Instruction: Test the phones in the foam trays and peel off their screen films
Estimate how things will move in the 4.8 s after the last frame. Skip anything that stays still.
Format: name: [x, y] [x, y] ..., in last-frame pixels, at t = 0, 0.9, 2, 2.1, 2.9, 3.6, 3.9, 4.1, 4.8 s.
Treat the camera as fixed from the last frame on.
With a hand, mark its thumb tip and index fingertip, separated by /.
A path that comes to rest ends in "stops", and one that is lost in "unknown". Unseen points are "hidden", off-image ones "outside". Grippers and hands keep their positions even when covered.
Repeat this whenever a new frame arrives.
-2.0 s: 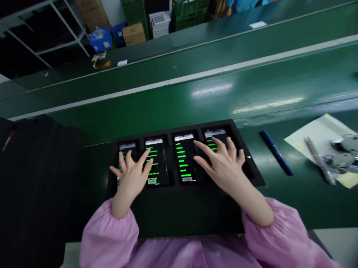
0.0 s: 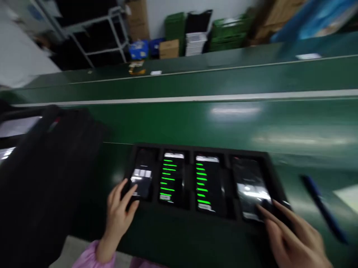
left hand: [134, 199]/[136, 187] [135, 198]/[136, 187] [138, 200]/[130, 183] [141, 203]/[134, 187] [137, 200]/[135, 185] stops

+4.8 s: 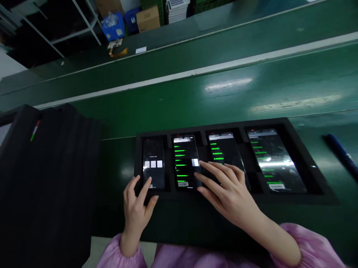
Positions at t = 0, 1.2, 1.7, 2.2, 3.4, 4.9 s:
left hand: [153, 193]/[150, 180] [151, 188]/[143, 173] [183, 191]/[171, 170] [198, 186]/[186, 163] [181, 200]/[173, 184] [191, 197]/[174, 172]
right hand: [200, 184]/[196, 175] [194, 184]/[192, 174] [194, 184]/[191, 173] [202, 183]/[200, 174] [306, 194]/[290, 180] [338, 194]/[310, 181]

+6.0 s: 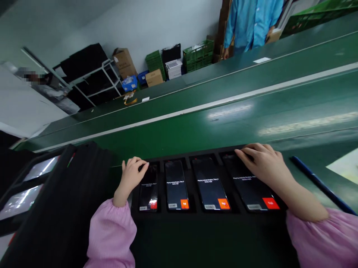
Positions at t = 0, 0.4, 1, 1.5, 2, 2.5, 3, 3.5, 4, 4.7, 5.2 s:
left hand: [148, 164]/[147, 164] [142, 164]/[139, 160] [141, 198]/[133, 182] [161, 188]/[161, 179] [203, 200]/[206, 184] [203, 216]/[208, 202] [143, 198]/[138, 189] [157, 212]/[158, 200] [166, 215]/[168, 201] [150, 184]/[149, 173] [174, 174]/[173, 167]
right hand: [235, 151]/[237, 154] [237, 152]/[237, 155] [239, 199]/[230, 192] [253, 201]/[243, 196] [275, 204]/[261, 196] [278, 207]/[262, 198] [275, 216]/[259, 206] [273, 217]/[254, 198] [267, 212]/[250, 196] [241, 165]/[234, 158] [197, 171]/[195, 165]

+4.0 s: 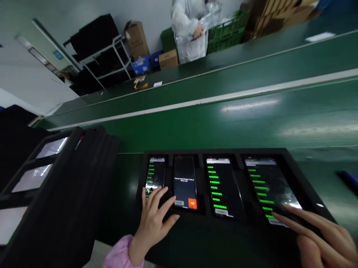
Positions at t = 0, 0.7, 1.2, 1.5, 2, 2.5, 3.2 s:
left hand: [171, 210]/[174, 197] [156, 177]/[156, 165] [183, 170]/[183, 162] [151, 175]/[151, 167] [148, 173]/[149, 164] [148, 173]/[150, 166] [175, 174]/[177, 165]
right hand: [299, 233]/[282, 214] [269, 171]/[259, 161] [211, 171]/[209, 163] [261, 179]/[255, 172] [257, 177]/[251, 169] [224, 176]/[220, 168] [212, 173]/[211, 169]

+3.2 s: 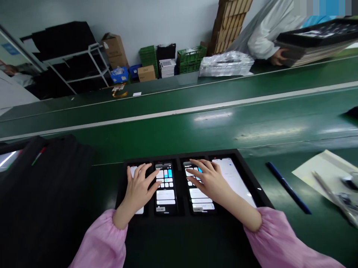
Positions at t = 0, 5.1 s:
right hand: [188, 175]/[187, 171] outside

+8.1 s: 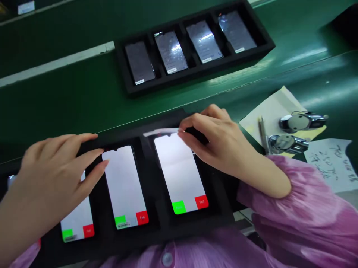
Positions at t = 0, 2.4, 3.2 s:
black foam tray with four phones: [115, 192] [121, 192] [105, 203]
clear screen film with label: [164, 134] [172, 198] [172, 198]
clear screen film with label: [126, 186] [128, 142] [123, 145]
left hand: [99, 159]/[98, 153] outside/[25, 178] [69, 165]/[74, 162]
right hand: [182, 131]/[182, 134] [123, 134]/[131, 133] [127, 142]/[130, 142]

